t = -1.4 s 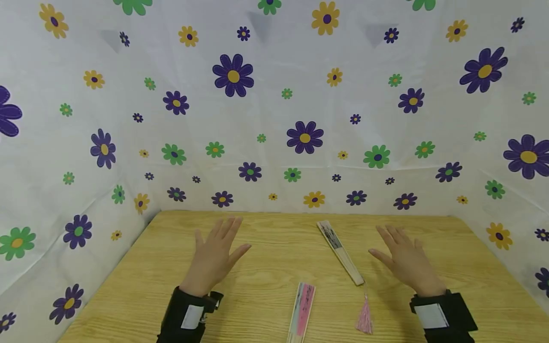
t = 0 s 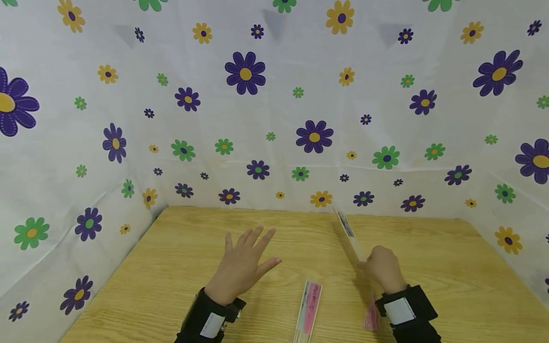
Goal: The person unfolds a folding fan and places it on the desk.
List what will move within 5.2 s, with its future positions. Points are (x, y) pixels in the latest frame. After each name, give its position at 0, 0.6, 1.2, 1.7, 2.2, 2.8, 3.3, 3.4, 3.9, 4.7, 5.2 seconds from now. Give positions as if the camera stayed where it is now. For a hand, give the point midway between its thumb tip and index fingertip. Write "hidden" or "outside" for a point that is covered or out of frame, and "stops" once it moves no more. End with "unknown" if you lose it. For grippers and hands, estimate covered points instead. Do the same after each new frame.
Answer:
floral folding fan with pink tassel: (353, 243) (335, 224) (329, 243) (325, 252) (324, 250) (324, 248) (325, 247) (325, 247) (325, 244) (327, 239) (325, 234)
left hand: (268, 241) (307, 244) (317, 250) (313, 256) (310, 255) (306, 255) (306, 254) (306, 254) (304, 253) (300, 248) (295, 245)
right hand: (350, 262) (337, 258) (319, 265) (316, 271) (317, 268) (319, 267) (322, 265) (322, 265) (326, 262) (330, 258) (332, 255)

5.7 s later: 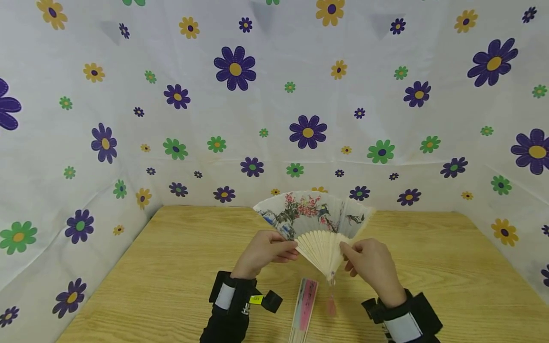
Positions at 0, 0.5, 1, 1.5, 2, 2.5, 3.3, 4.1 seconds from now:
floral folding fan with pink tassel: (320, 230) (323, 220) (320, 218) (317, 219) (320, 214) (327, 214) (404, 239) hidden
left hand: (287, 242) (285, 239) (280, 235) (278, 231) (276, 227) (283, 228) (363, 242) (338, 235)
right hand: (329, 249) (334, 242) (336, 239) (339, 234) (344, 228) (350, 227) unknown

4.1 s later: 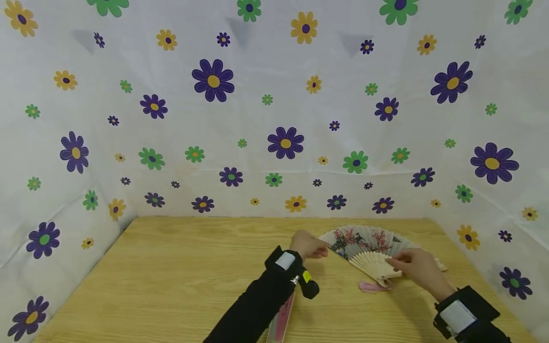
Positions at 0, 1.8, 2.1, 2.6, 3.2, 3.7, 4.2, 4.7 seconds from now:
pink and white folding fan: (280, 321) (284, 287) (302, 295) (305, 295) (302, 290) (296, 289) (293, 288) (291, 287)
left hand: (315, 242) (270, 305) (281, 314) (283, 316) (278, 314) (273, 316) (272, 315) (270, 311)

